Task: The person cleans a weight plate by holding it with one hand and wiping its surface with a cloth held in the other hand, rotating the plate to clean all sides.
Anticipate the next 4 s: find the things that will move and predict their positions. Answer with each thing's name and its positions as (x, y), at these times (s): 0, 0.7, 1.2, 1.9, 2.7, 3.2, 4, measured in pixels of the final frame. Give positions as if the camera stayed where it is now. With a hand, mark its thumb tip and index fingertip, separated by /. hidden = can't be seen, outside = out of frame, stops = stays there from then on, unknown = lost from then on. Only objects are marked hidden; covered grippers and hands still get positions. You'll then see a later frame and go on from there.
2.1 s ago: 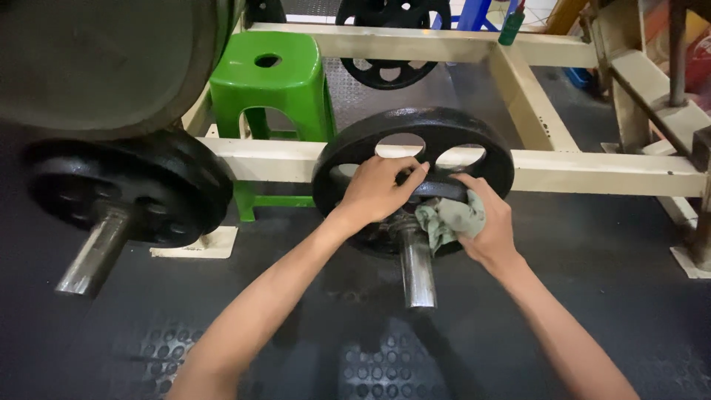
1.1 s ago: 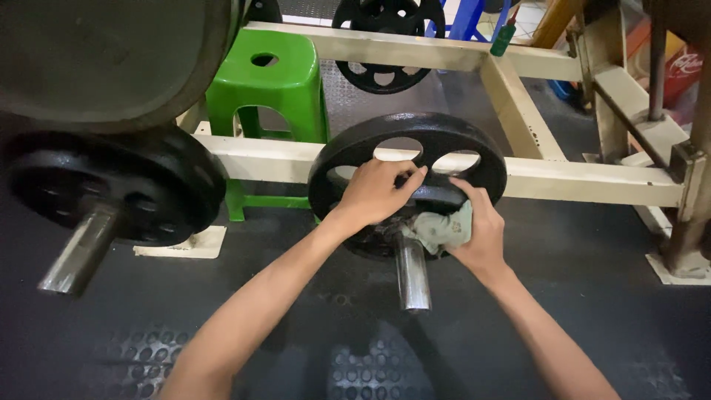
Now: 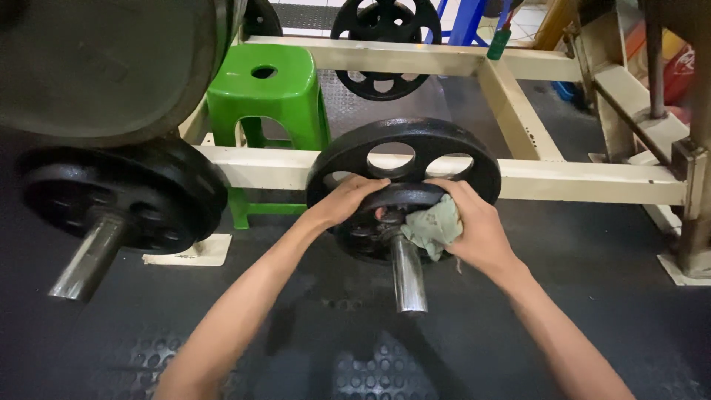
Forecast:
left hand: (386, 182)/(383, 208) (434, 228)/(433, 182) (438, 227)/(429, 181) (435, 220)/(431, 183) (434, 207)/(431, 192) (431, 221)/(429, 189) (431, 213)/(423, 195)
right hand: (426, 230)/(428, 181) (432, 226)/(433, 182) (440, 239)/(430, 182) (426, 224)/(431, 182) (441, 230)/(446, 182) (436, 225)/(445, 187) (450, 241)/(447, 234)

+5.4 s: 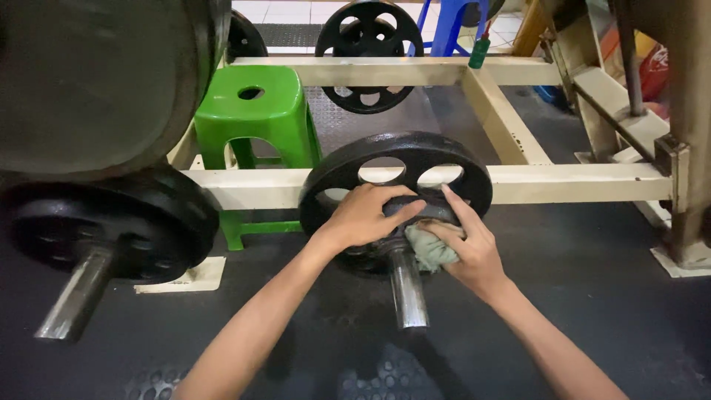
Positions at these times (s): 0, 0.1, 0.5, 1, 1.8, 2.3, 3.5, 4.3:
gray-green cleaning cloth: (431, 246) (431, 244) (431, 243) (441, 252) (433, 248) (459, 250) (456, 233) (437, 226)
right hand: (436, 245)/(425, 223) (441, 248)/(425, 220) (441, 248)/(425, 219) (446, 256)/(433, 224) (438, 257)/(423, 234) (456, 242)/(458, 211) (450, 231)/(458, 204) (447, 245)/(445, 200)

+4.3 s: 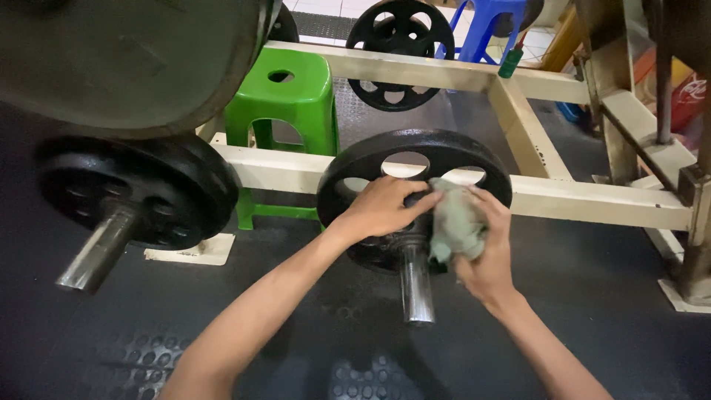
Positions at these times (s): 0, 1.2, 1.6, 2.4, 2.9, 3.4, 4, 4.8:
gray-green cleaning cloth: (455, 224) (454, 223) (459, 225) (475, 238) (494, 235) (557, 191) (453, 215) (446, 215)
left hand: (439, 200)/(430, 200) (434, 187)/(429, 196) stops
right hand: (463, 244)/(468, 199) (435, 226)/(450, 184) (439, 239)/(454, 182) (486, 233)/(491, 193) (506, 223)/(509, 199) (580, 191)/(619, 183) (436, 264)/(464, 231) (439, 236)/(443, 184)

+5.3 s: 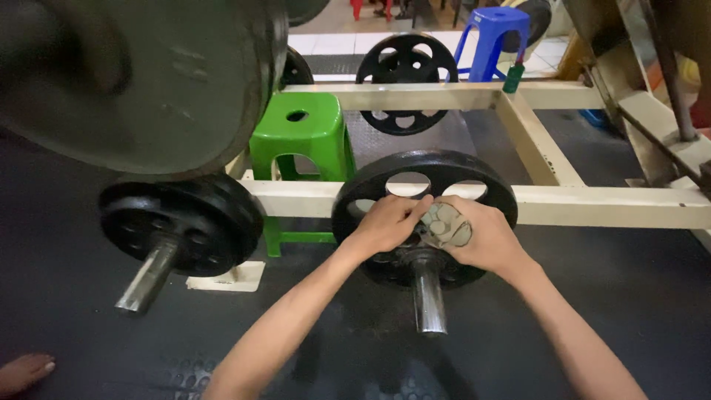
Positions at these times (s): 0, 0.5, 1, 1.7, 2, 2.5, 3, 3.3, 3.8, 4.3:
gray-green cleaning cloth: (446, 224) (446, 224) (444, 225) (444, 224) (444, 225) (450, 227) (472, 231) (470, 232) (468, 228) (490, 253)
left hand: (431, 200)/(421, 218) (431, 200)/(429, 210) (432, 201)/(432, 208) (432, 201)/(432, 206) (432, 201)/(432, 208) (432, 201)/(431, 209) (432, 202)/(425, 216) (432, 201)/(429, 211) (431, 202)/(424, 213) (438, 206)/(430, 218)
right hand: (443, 240)/(437, 199) (437, 242)/(438, 204) (436, 242)/(439, 204) (437, 242)/(438, 204) (436, 241)/(439, 202) (443, 243)/(446, 202) (450, 244)/(461, 212) (451, 258)/(468, 210) (449, 240)/(464, 208) (474, 255)/(484, 232)

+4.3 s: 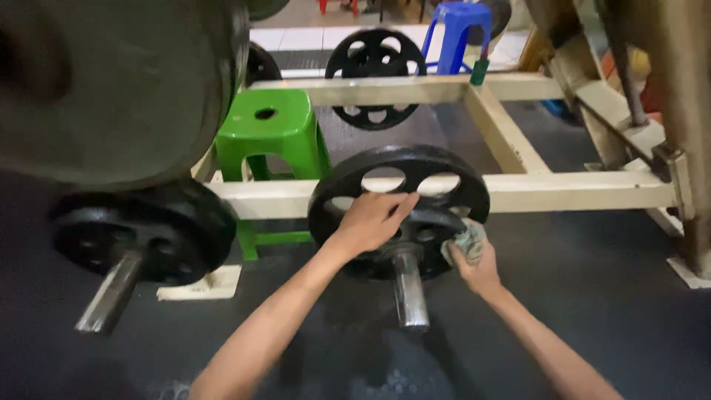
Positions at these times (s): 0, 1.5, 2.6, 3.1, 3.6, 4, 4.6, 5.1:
gray-green cleaning cloth: (467, 243) (435, 220) (473, 231) (452, 223) stops
left hand: (415, 200)/(408, 212) (426, 220)/(411, 206) (408, 213)/(401, 205) (419, 223)/(408, 210) (418, 221)/(408, 209) (416, 221)/(407, 211) (398, 225)/(391, 212) (390, 214)/(385, 210)
right hand: (452, 245)/(460, 223) (425, 228)/(433, 193) (453, 237)/(468, 208) (435, 226)/(444, 202) (433, 228)/(445, 209) (434, 227)/(444, 208) (438, 228)/(447, 208) (438, 225)/(449, 204)

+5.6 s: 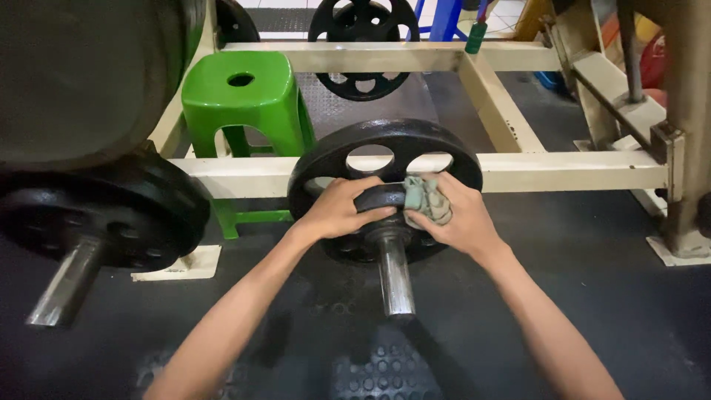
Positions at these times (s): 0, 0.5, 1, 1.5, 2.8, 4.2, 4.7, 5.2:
gray-green cleaning cloth: (427, 200) (444, 208) (434, 201) (437, 202) (450, 209) (443, 206) (444, 210) (451, 217)
left hand: (393, 213)/(387, 194) (352, 219)/(345, 200) (412, 198)/(411, 178) (398, 211)/(386, 186) (418, 211)/(400, 187) (381, 212)/(366, 193) (350, 214)/(342, 201) (349, 213)/(341, 199)
right hand: (408, 214)/(420, 177) (425, 213)/(437, 194) (416, 209)/(433, 184) (417, 214)/(432, 187) (430, 213)/(444, 196) (420, 214)/(435, 195) (426, 215)/(437, 195) (433, 221)/(439, 206)

